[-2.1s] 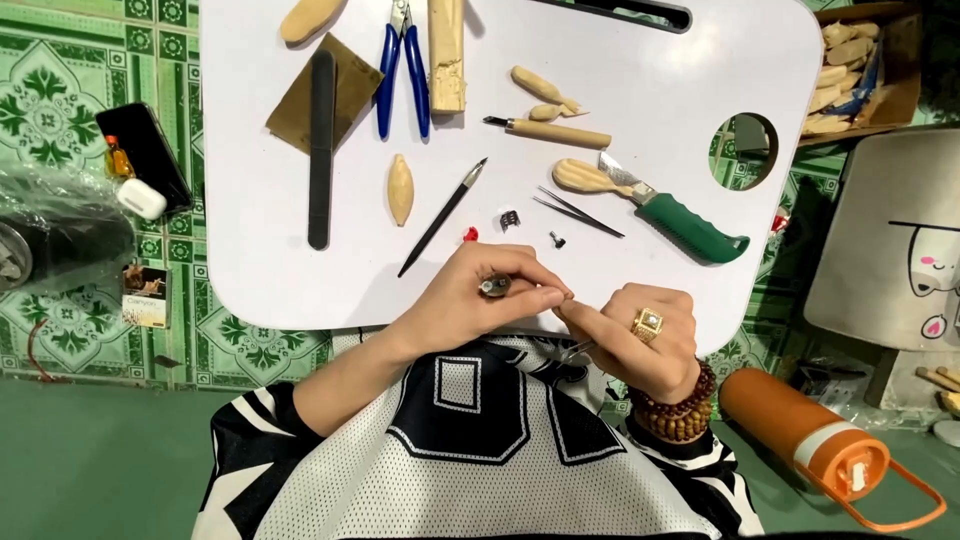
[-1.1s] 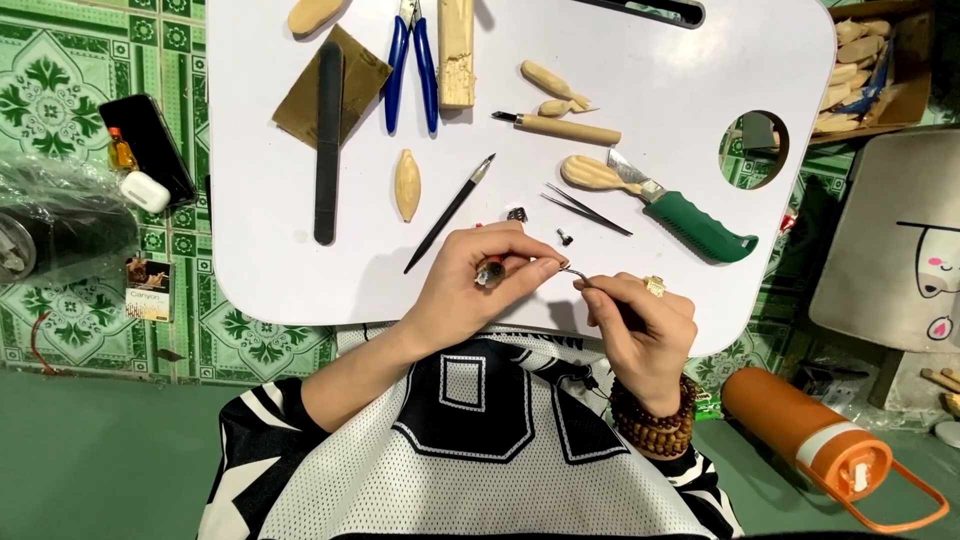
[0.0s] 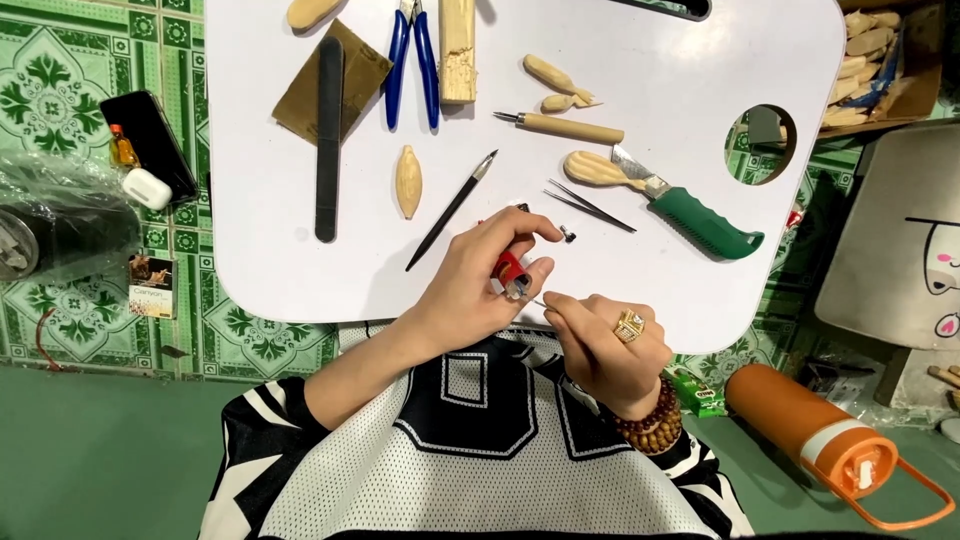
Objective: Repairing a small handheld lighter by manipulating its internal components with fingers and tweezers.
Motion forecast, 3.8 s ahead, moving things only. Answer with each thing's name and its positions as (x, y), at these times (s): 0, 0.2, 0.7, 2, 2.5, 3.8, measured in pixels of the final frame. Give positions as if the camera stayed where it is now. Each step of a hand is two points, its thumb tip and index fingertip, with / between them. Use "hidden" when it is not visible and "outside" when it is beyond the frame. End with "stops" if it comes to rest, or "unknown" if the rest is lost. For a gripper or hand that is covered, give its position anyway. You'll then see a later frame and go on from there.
red lighter body: (511, 276) (509, 274) (507, 275) (494, 260) (473, 273) (498, 284)
curved-tip tweezers: (549, 309) (545, 307) (544, 305) hidden hidden (612, 234)
small black and silver lighter part: (567, 234) (567, 234) (567, 234) (567, 234) (567, 234) (556, 287)
left hand: (549, 257)/(557, 235) (546, 254)/(551, 231) (546, 250)/(553, 231) (524, 263)/(519, 229) (514, 289)/(483, 267) (541, 289)/(553, 261)
right hand: (551, 307)/(546, 305) (554, 308)/(547, 304) (564, 310)/(551, 312) (673, 500)/(650, 497) (594, 367)/(611, 400) (559, 291)/(562, 285)

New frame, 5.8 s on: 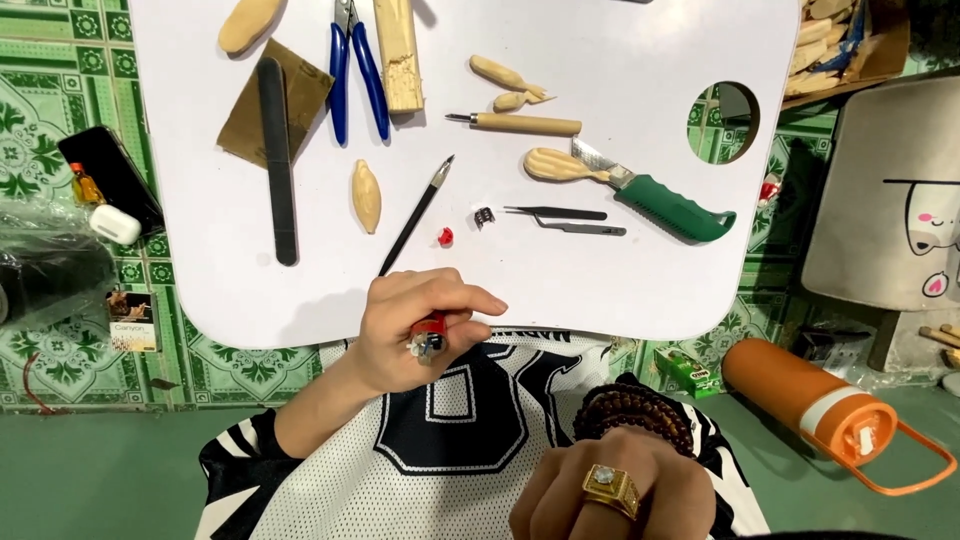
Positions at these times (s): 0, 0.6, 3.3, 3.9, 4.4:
red lighter body: (427, 337) (442, 336) (441, 349) (459, 360) (459, 361)
small black and silver lighter part: hidden (517, 331) (575, 381) (535, 330) (542, 325)
left hand: (495, 336)/(497, 308) (511, 338)/(512, 310) (507, 337)/(508, 315) (532, 334)/(530, 317) (528, 325)/(530, 314)
right hand: outside (516, 349)/(533, 318) (567, 385)/(571, 369) (549, 322)/(552, 323) (551, 324)/(561, 304)

